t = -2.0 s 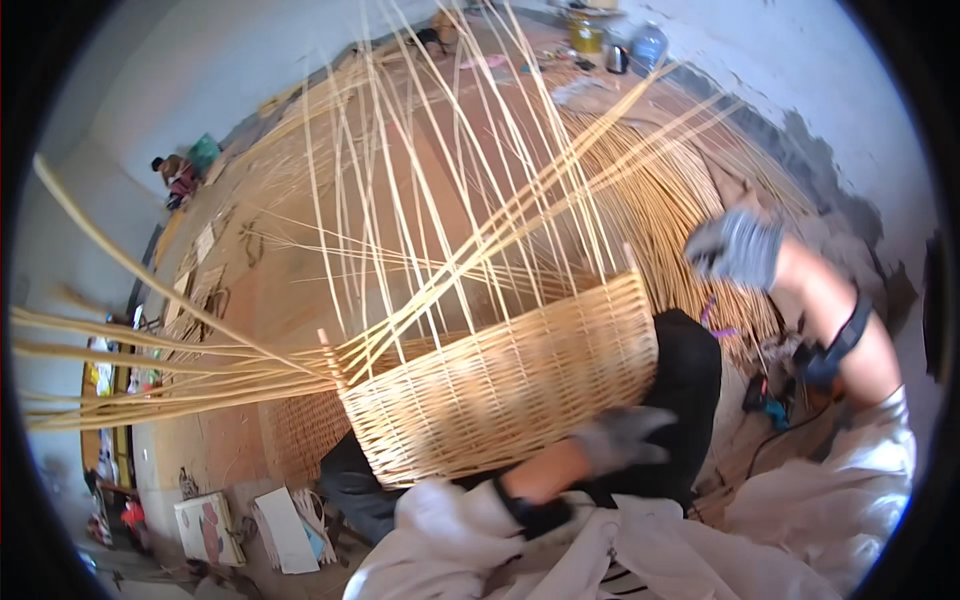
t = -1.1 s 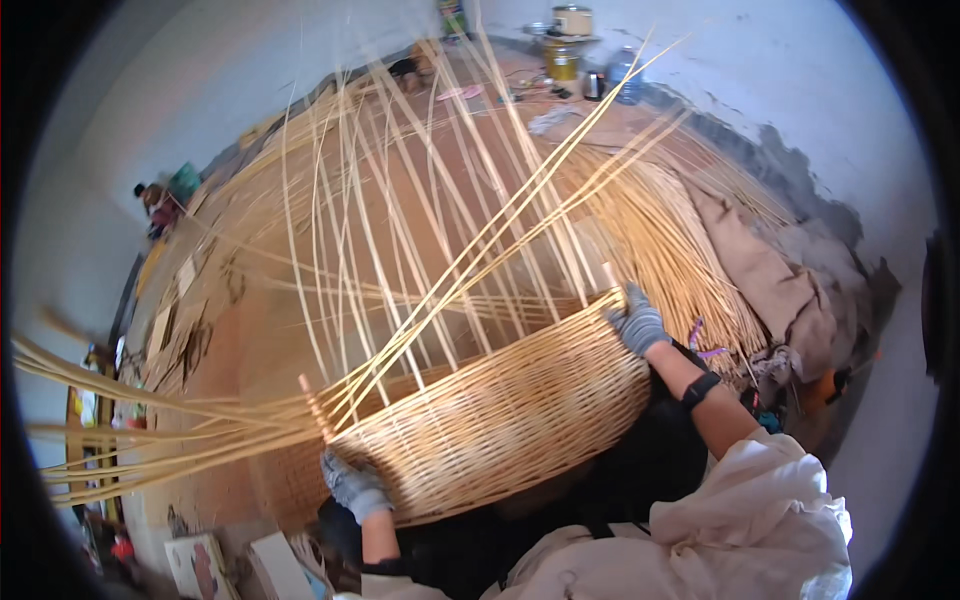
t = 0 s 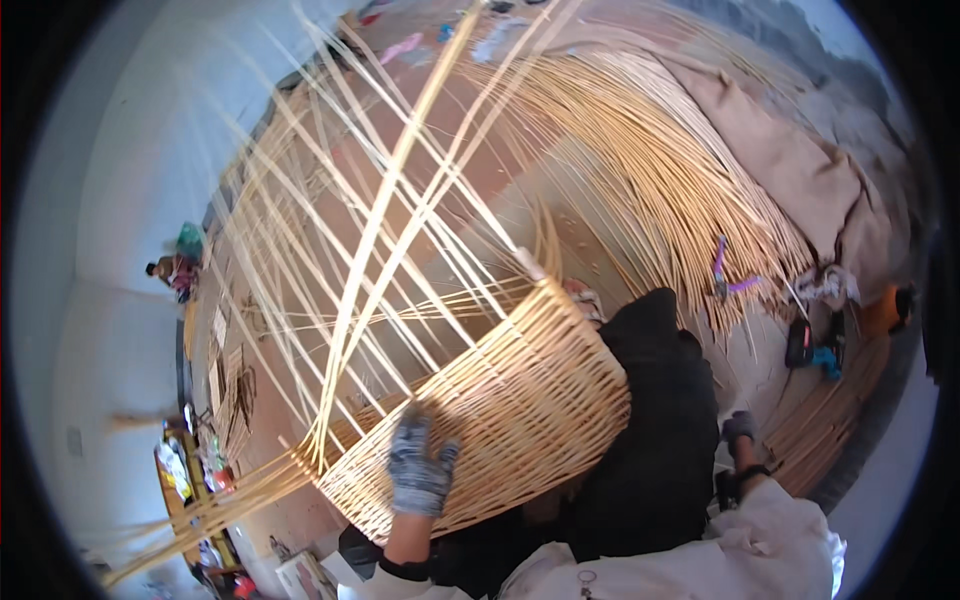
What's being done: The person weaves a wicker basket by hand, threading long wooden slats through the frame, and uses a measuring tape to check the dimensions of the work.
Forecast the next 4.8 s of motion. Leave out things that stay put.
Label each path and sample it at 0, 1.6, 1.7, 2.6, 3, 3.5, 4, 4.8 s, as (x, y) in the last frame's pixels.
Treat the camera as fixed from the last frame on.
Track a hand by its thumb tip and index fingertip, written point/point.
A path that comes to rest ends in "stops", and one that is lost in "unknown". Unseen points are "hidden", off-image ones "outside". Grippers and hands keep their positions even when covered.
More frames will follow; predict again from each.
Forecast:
wicker basket: (480, 412) (486, 404) (478, 417) (446, 454) (454, 451) (479, 422) (490, 411) (492, 411)
blue tape measure: hidden (695, 316) (735, 310) (381, 390) (366, 306) (557, 227) (583, 238) (611, 228)
left hand: (455, 442)/(430, 412) (566, 537)/(570, 533) (556, 517)/(567, 508) (275, 460)/(290, 466) (291, 442)/(295, 445) (286, 451)/(290, 454) (284, 454)/(288, 458) (291, 449)/(296, 453)
right hand: (728, 418)/(733, 414) (705, 304)/(697, 305) (746, 300)/(739, 306) (351, 401)/(367, 389) (343, 325)/(355, 314) (513, 254)/(519, 250) (540, 244)/(563, 238) (551, 240)/(575, 232)

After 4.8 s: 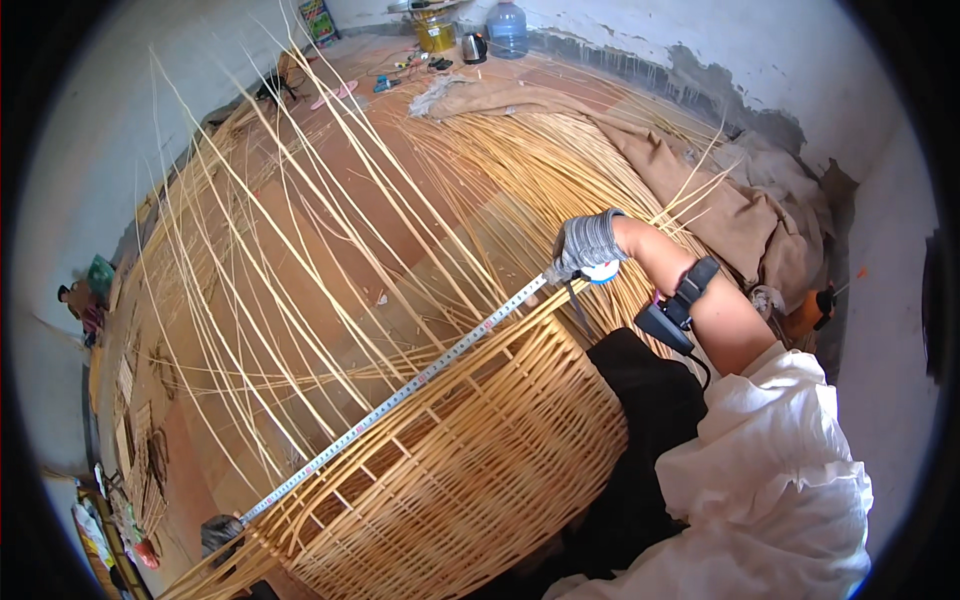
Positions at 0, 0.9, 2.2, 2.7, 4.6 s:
wicker basket: (458, 465) (456, 467) (460, 470) (455, 463) (433, 525)
blue tape measure: (598, 270) (597, 272) (600, 270) (605, 256) (662, 441)
left hand: (243, 522)/(248, 526) (244, 517)/(248, 521) (246, 516)/(248, 521) (246, 519)/(247, 522) (367, 558)/(343, 556)
right hand: (552, 280)/(568, 273) (552, 275)/(573, 271) (557, 276)/(574, 271) (563, 267)/(576, 259) (672, 342)/(670, 354)

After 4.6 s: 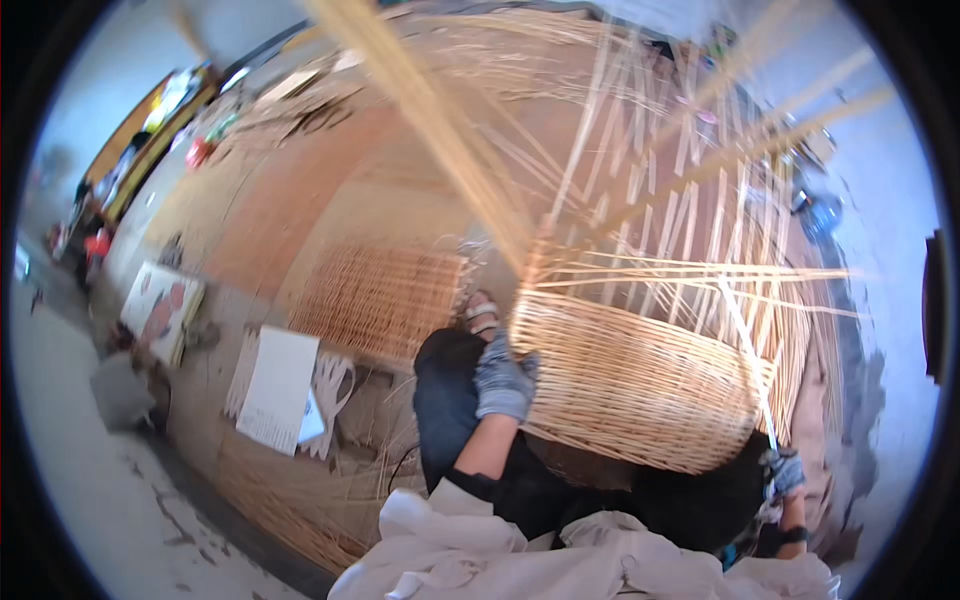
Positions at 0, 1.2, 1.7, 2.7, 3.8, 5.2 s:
wicker basket: (638, 382) (599, 379) (632, 384) (739, 343) (642, 382) (650, 390)
blue tape measure: (773, 469) hidden hidden (678, 498) hidden hidden
left hand: (534, 351)/(514, 328) (445, 323)/(433, 323) (508, 229)/(500, 229) (447, 143)/(476, 151) (544, 321)/(528, 277) (581, 301)/(569, 278)
right hand: (780, 451)/(775, 455) (733, 483)/(731, 482) (763, 340)/(756, 341) (879, 319)/(873, 326) (765, 348)/(764, 354) (688, 281)/(682, 274)

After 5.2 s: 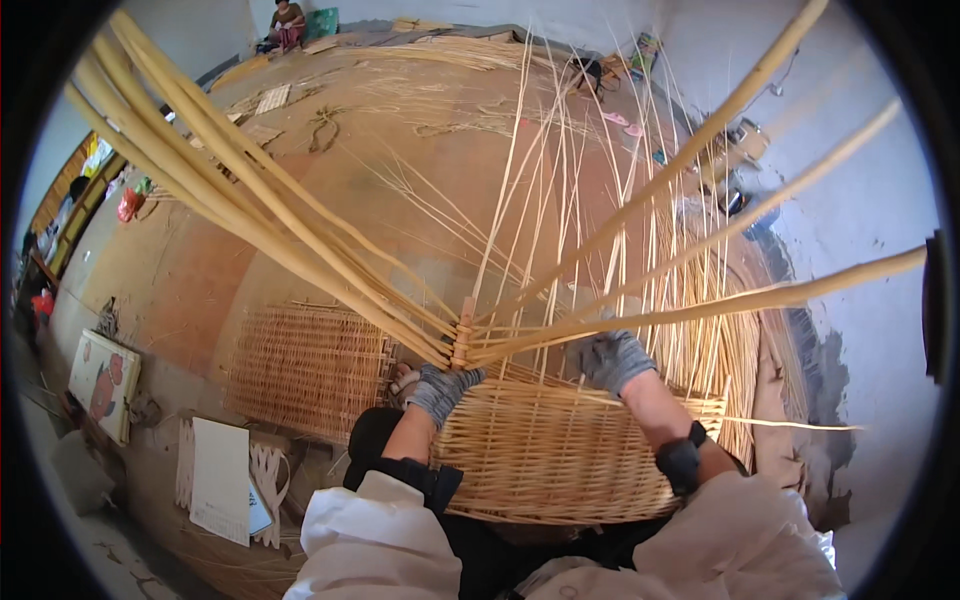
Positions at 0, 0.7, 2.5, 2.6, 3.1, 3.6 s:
wicker basket: (570, 447) (542, 450) (559, 458) (568, 450) (568, 457) (565, 459)
long willow strand: (735, 420) (693, 359) (714, 303) (744, 355) (695, 394) (601, 274)
left hand: (485, 370)/(471, 345) (491, 374)/(465, 349) (480, 376)/(459, 353) (510, 372)/(481, 338) (551, 380)/(524, 381) (559, 388)/(532, 386)
right hand: (599, 331)/(591, 325) (524, 354)/(513, 336) (615, 360)/(614, 348) (633, 360)/(630, 353) (645, 392)/(649, 393) (587, 331)/(578, 304)

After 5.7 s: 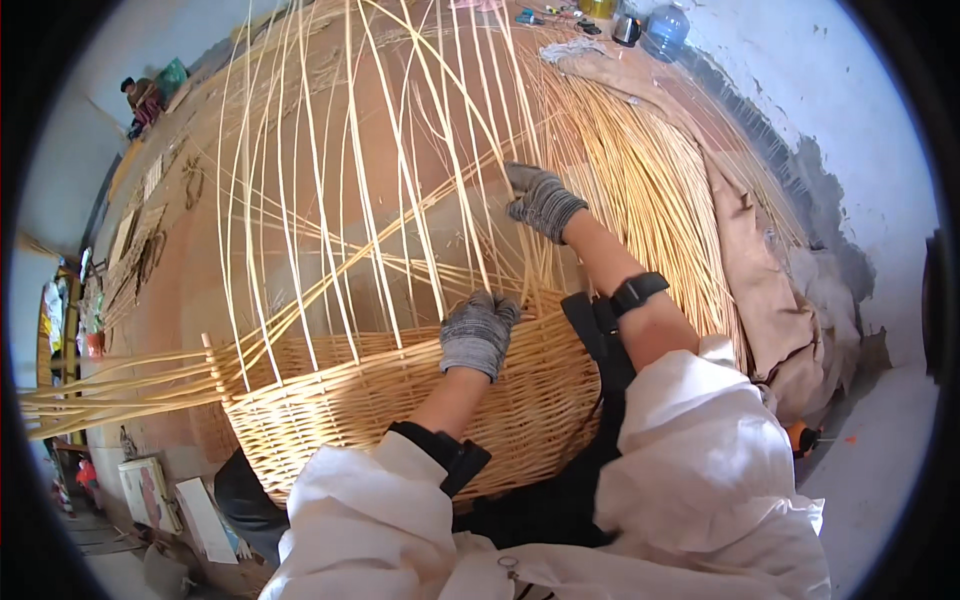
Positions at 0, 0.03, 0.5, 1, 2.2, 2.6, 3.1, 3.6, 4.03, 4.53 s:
wicker basket: (413, 412) (412, 413) (414, 410) (431, 410) (363, 446) (355, 431) (380, 421) (350, 435) (357, 432) (377, 428)
long willow strand: (487, 135) (489, 135) (680, 186) (493, 399) stops
long willow strand: hidden hidden hidden hidden (178, 303) (113, 281) (478, 290) (350, 424) (296, 310) (332, 312)
left hand: (504, 305)/(491, 313) (502, 302)/(488, 311) (523, 313)/(491, 313) (281, 413)/(268, 415) (268, 361)/(268, 360) (262, 367)/(262, 354) (265, 373)/(247, 369) (252, 370)/(234, 349) (272, 363)/(246, 342) (266, 384)/(246, 379)
right hand: (511, 204)/(507, 172) (504, 201)/(499, 168) (602, 238)/(602, 234) (586, 325)/(588, 319) (204, 402)/(228, 388) (190, 392)/(217, 379) (351, 325)/(354, 320) (298, 408)/(287, 399) (282, 297)/(289, 298) (332, 299)/(333, 303)

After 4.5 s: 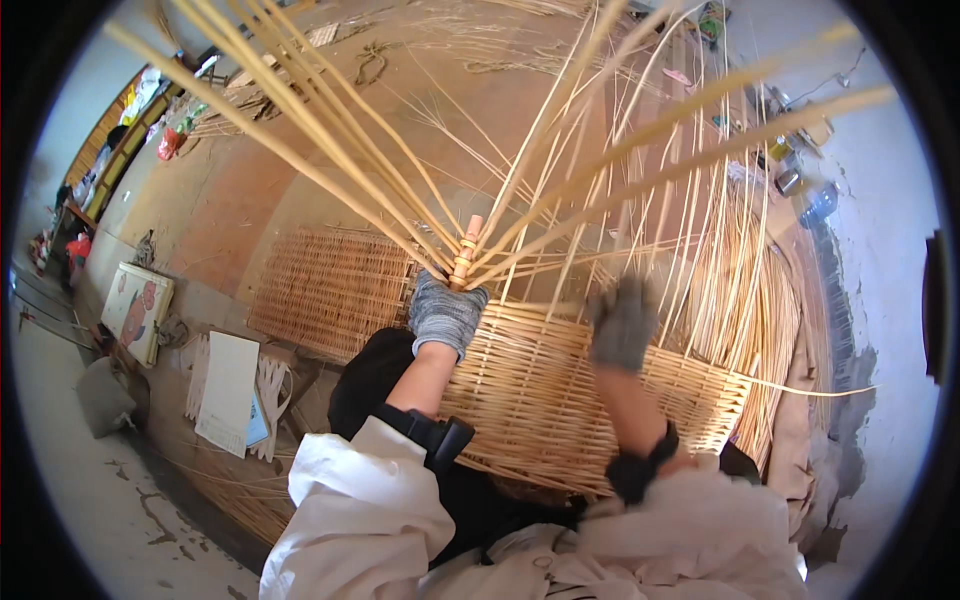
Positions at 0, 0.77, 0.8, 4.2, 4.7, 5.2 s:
wicker basket: (570, 397) (583, 405) (573, 404) (614, 399) (584, 393) (594, 401)
long willow strand: (622, 285) (662, 179) (650, 170) (760, 323) (734, 399) (794, 397)
left hand: (475, 296)/(448, 276) (575, 317)/(547, 302) (574, 317)/(547, 302) (724, 414)/(737, 363) (724, 412)/(720, 374) (482, 302)/(468, 283)
right hand: (629, 276)/(630, 280) (607, 230)/(621, 186) (607, 233)/(622, 189) (754, 334)/(758, 340) (731, 388)/(730, 394) (667, 325)/(656, 316)

